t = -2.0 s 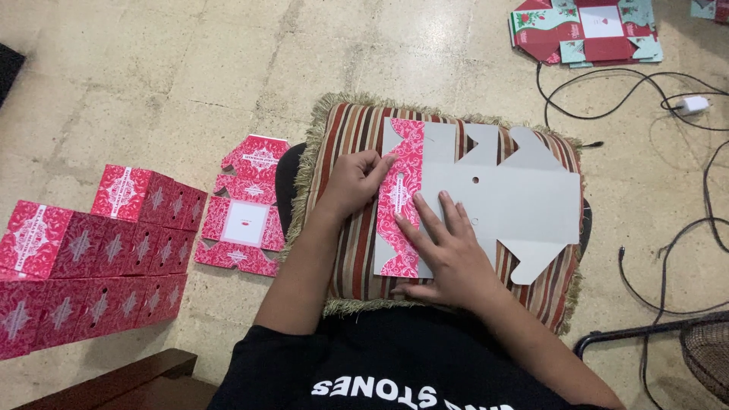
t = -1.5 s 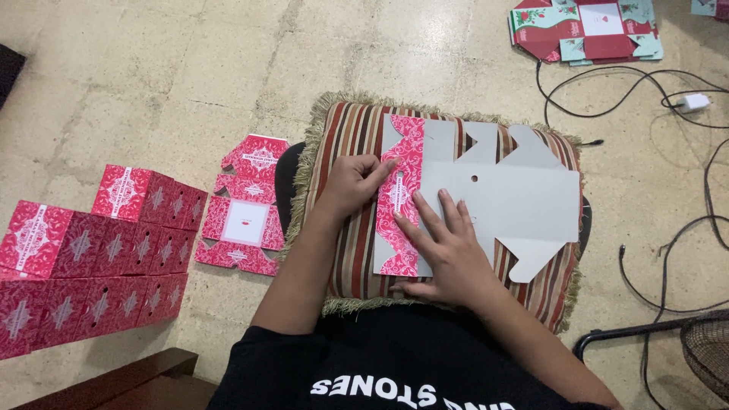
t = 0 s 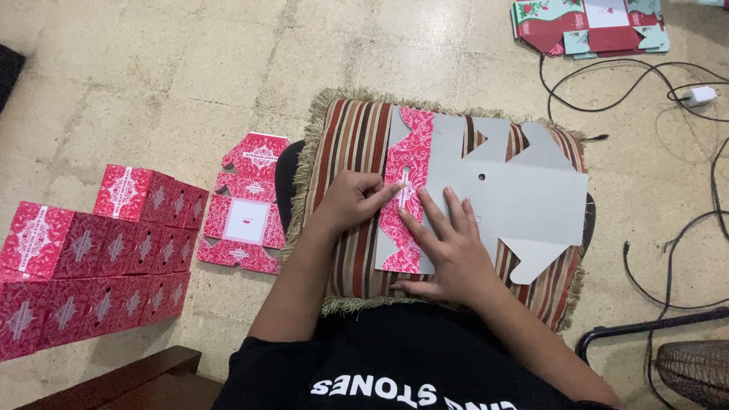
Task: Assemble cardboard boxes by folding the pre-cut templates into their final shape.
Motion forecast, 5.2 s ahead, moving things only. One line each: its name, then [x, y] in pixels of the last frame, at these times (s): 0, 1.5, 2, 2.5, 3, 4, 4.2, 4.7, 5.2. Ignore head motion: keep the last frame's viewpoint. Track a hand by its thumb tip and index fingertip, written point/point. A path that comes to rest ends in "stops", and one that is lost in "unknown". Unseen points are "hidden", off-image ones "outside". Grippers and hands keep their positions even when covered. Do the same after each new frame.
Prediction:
pink patterned cardboard box template: [474, 196] [483, 196] [483, 195] [475, 186] [480, 209] [455, 189] [450, 183] [459, 188] [445, 200]
left hand: [398, 189]/[380, 204] [395, 221]/[377, 227] [392, 216]/[375, 223] [406, 228]/[400, 177] [418, 285]/[432, 233] [435, 268]/[437, 220] [437, 268]/[440, 222] [438, 273]/[433, 231] [411, 277]/[418, 265]
right hand: [394, 289]/[398, 211] [396, 287]/[406, 205] [418, 271]/[422, 223] [428, 267]/[434, 220] [542, 220]/[559, 184] [534, 216]/[556, 194] [519, 229]/[540, 201] [550, 310]/[521, 225] [515, 273]/[524, 262]

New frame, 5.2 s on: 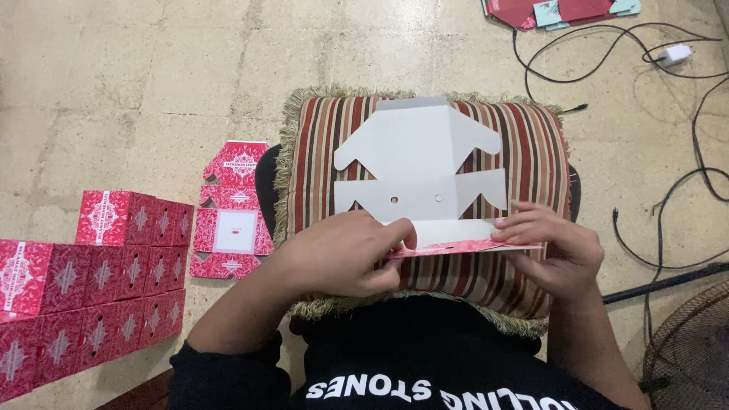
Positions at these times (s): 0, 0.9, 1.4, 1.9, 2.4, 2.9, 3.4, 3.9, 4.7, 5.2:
pink patterned cardboard box template: [421, 188] [413, 176] [412, 175] [417, 167] [420, 164] [427, 160] [441, 163] [446, 165] [450, 160] [448, 159]
left hand: [395, 270]/[402, 256] [402, 164]/[398, 147] [420, 202]/[422, 180] [425, 220]/[436, 203] [430, 216]/[437, 211] [428, 210]/[434, 207] [427, 208]/[431, 207] [422, 206]/[429, 205] [419, 204]/[427, 203] [417, 203]/[422, 202]
right hand: [499, 252]/[506, 240] [488, 214]/[514, 167] [450, 239]/[448, 205] [457, 219]/[452, 212] [449, 219]/[448, 218] [453, 214]/[453, 214] [460, 223]/[457, 222] [466, 223]/[467, 224] [479, 215]/[474, 209] [482, 211]/[476, 208]

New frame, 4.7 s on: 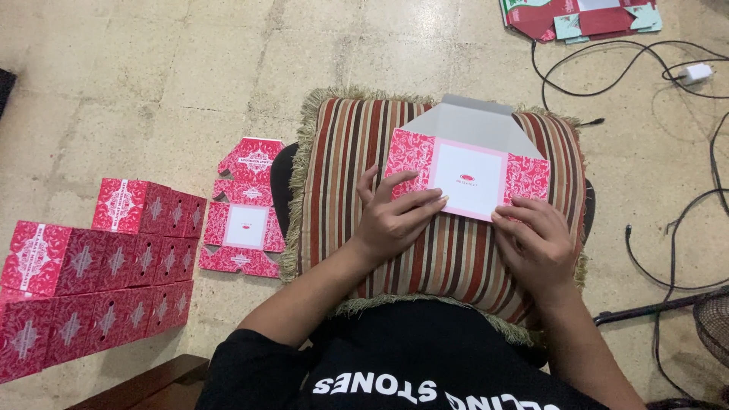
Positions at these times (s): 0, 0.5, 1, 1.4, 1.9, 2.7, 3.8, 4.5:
pink patterned cardboard box template: [469, 164] [467, 163] [470, 163] [469, 161] [465, 173] [377, 184] [431, 205] [447, 197]
left hand: [435, 206]/[444, 205] [433, 204]/[439, 204] [432, 204]/[439, 204] [431, 203]/[436, 203] [431, 218]/[368, 150] [410, 234]/[405, 192] [398, 220]/[406, 213] [389, 148]/[384, 170]
right hand: [495, 221]/[490, 214] [499, 217]/[493, 213] [503, 217]/[500, 212] [500, 216]/[495, 213] [514, 213]/[516, 212] [438, 245]/[438, 241] [482, 193]/[489, 162] [477, 193]/[483, 180]

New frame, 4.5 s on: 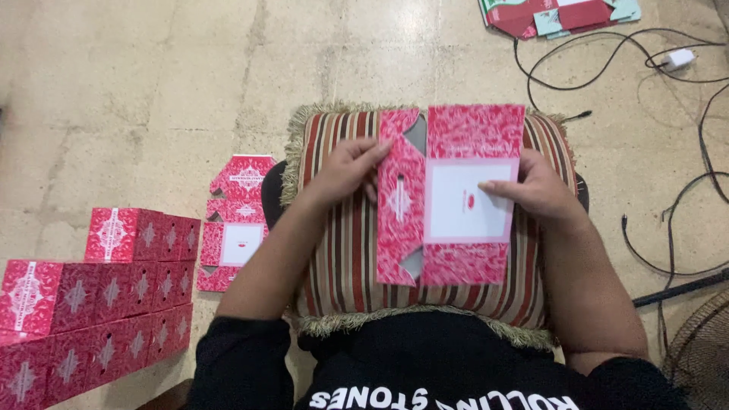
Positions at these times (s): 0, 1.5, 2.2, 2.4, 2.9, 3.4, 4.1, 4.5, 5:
left hand: [387, 149]/[383, 171] [392, 157]/[387, 166] [396, 157]/[390, 166] [397, 160]/[390, 169] [399, 157]/[391, 165] [400, 155]/[395, 164] [394, 162]/[390, 175] stops
right hand: [478, 188]/[483, 175] [467, 175]/[476, 168] stops

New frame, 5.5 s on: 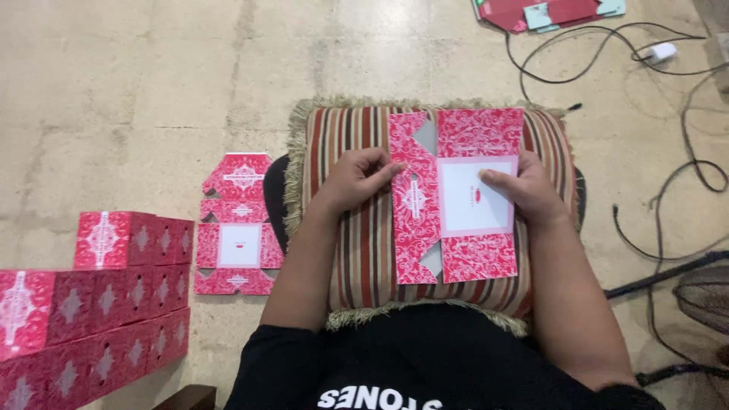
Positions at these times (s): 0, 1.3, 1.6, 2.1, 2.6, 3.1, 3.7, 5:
pink patterned cardboard box template: [456, 195] [453, 193] [450, 193] [449, 197] [448, 195] [449, 202] [451, 196] [443, 205]

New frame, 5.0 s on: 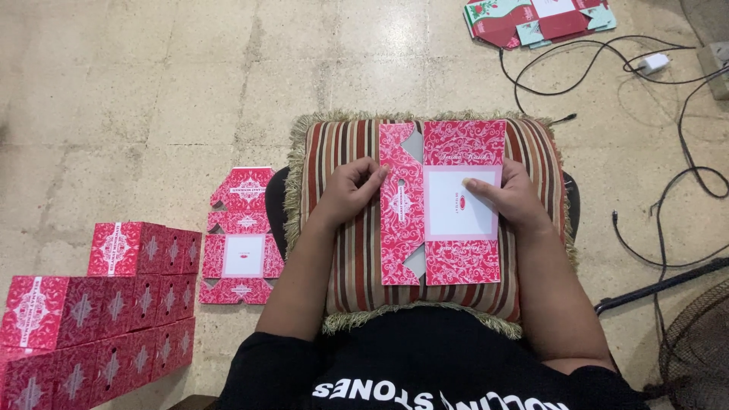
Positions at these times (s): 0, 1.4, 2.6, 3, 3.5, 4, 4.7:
pink patterned cardboard box template: [441, 203] [448, 195] [447, 183] [447, 187] [430, 176] [408, 161] [423, 161]
left hand: [386, 172]/[383, 188] [395, 202]/[383, 210] [399, 191]/[386, 187] [448, 196]/[407, 161] [399, 162]/[412, 162] [360, 129]/[386, 126] [331, 129]/[360, 135]
right hand: [463, 183]/[469, 178] [472, 174]/[477, 168] [474, 167]/[481, 158] [480, 175]/[482, 159] [482, 176]/[473, 165] [497, 173]/[497, 148] [534, 165]/[520, 125]

